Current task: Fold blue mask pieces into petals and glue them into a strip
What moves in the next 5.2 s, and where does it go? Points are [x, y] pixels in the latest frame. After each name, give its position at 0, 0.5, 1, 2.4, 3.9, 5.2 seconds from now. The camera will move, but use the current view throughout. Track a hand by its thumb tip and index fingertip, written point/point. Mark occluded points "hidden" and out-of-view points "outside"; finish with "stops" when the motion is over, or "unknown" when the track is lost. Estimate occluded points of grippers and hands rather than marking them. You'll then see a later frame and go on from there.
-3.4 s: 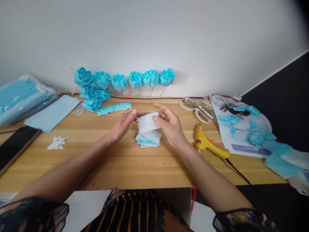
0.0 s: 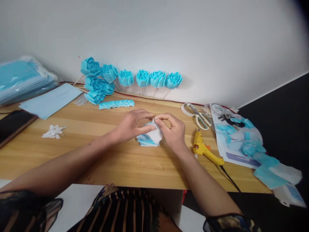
white and blue mask piece: [154, 131] [152, 119] [150, 116] [156, 116] stops
left hand: [155, 127]/[156, 119] [149, 116]/[148, 119] [147, 111]/[145, 120] [142, 109]/[140, 112] [138, 115]/[139, 114] [145, 113]/[143, 117]
right hand: [156, 119]/[154, 120] [173, 108]/[169, 109] [158, 116]/[157, 114] [164, 113]/[162, 111] stops

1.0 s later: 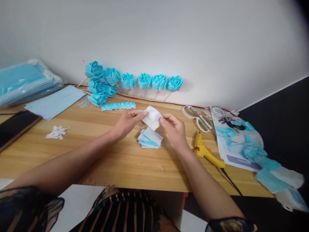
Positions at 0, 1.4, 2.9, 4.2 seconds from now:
left hand: [149, 113]/[147, 121] [144, 111]/[142, 114] [140, 117]/[140, 116] [147, 115]/[145, 119]
right hand: [160, 118]/[158, 116] [166, 115]/[164, 113] stops

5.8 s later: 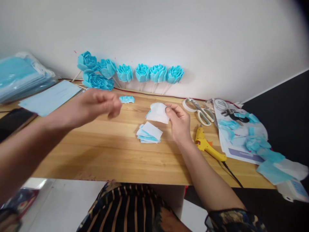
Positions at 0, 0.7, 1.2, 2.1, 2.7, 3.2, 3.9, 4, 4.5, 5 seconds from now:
white and blue mask piece: [158, 113] [154, 112] [155, 108] [154, 110] [157, 111] [160, 116] [161, 114] [161, 114] [155, 114] [156, 106]
left hand: [122, 104]/[111, 115] [155, 108]/[156, 104] [155, 102]/[152, 106] [154, 101]/[152, 109] [154, 106]/[149, 112] [157, 113]/[155, 117] [157, 114]/[150, 121] [157, 108]/[150, 119] [154, 107]/[151, 112] [156, 100]/[153, 101]
right hand: [166, 108]/[164, 106] [161, 105]/[157, 100] [160, 104]/[160, 96] [156, 108]/[157, 97] [160, 106]/[170, 88] [160, 106]/[162, 98] [163, 104]/[168, 91] [165, 103]/[168, 91] [157, 107]/[168, 87] [156, 107]/[163, 92]

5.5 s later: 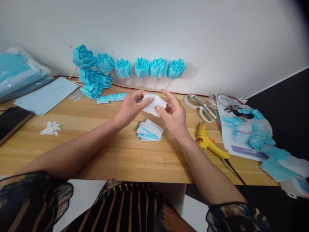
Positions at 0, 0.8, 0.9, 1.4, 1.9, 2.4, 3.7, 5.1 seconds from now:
white and blue mask piece: [154, 104] [153, 108] [153, 108] [152, 106] [148, 99] [148, 100] [156, 108] [160, 104]
left hand: [154, 98]/[149, 100] [155, 101]/[152, 104] [155, 101]/[152, 103] [155, 100]/[151, 102] [149, 92]/[146, 94] [150, 94]/[150, 98] [159, 102]/[154, 104] [148, 88]/[153, 92]
right hand: [155, 106]/[160, 90] [158, 105]/[161, 90] [159, 104]/[162, 90] [156, 106]/[158, 93] [163, 103]/[165, 86] [156, 108]/[151, 108] [161, 102]/[163, 93] [165, 101]/[168, 91]

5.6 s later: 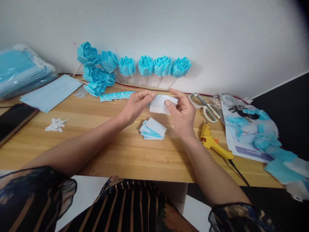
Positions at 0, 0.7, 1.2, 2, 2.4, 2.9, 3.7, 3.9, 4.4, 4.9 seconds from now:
white and blue mask piece: [162, 104] [162, 104] [159, 105] [161, 107] [164, 111] [170, 106] [172, 106] [173, 106] [175, 104] [164, 102]
left hand: [160, 92]/[156, 102] [152, 86]/[152, 98] [163, 99]/[156, 102] [159, 89]/[156, 106] [162, 106]/[158, 112] [166, 105]/[162, 109] [166, 112]/[162, 119] [167, 115]/[163, 121] [162, 98]/[158, 108] [165, 106]/[162, 107]
right hand: [165, 101]/[169, 91] [167, 100]/[169, 91] [163, 102]/[167, 91] [167, 100]/[170, 91] [162, 103]/[164, 99] [174, 95]/[173, 98] [176, 94]/[173, 101] [178, 94]/[174, 101] [184, 91]/[181, 96] [163, 103]/[171, 91]

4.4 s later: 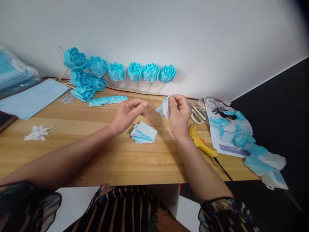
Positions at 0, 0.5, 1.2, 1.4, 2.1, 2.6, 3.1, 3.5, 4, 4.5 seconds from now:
white and blue mask piece: [164, 108] [154, 106] [151, 99] [151, 103] [148, 109] [145, 105] [147, 105] [150, 105] [151, 104] [156, 112]
left hand: [150, 103]/[147, 112] [154, 110]/[151, 111] [150, 106]/[148, 108] [143, 96]/[145, 94] [147, 102]/[146, 105] [142, 94]/[140, 98] [144, 96]/[142, 98] [144, 97]/[142, 101] [145, 97]/[142, 101] [148, 103]/[148, 105]
right hand: [170, 96]/[168, 100] [152, 107]/[159, 96] [156, 104]/[159, 97] [155, 107]/[160, 92] [153, 109]/[158, 88] [156, 104]/[158, 92] [152, 105]/[153, 100] [155, 106]/[156, 109] [165, 99]/[159, 95] [153, 105]/[154, 96]

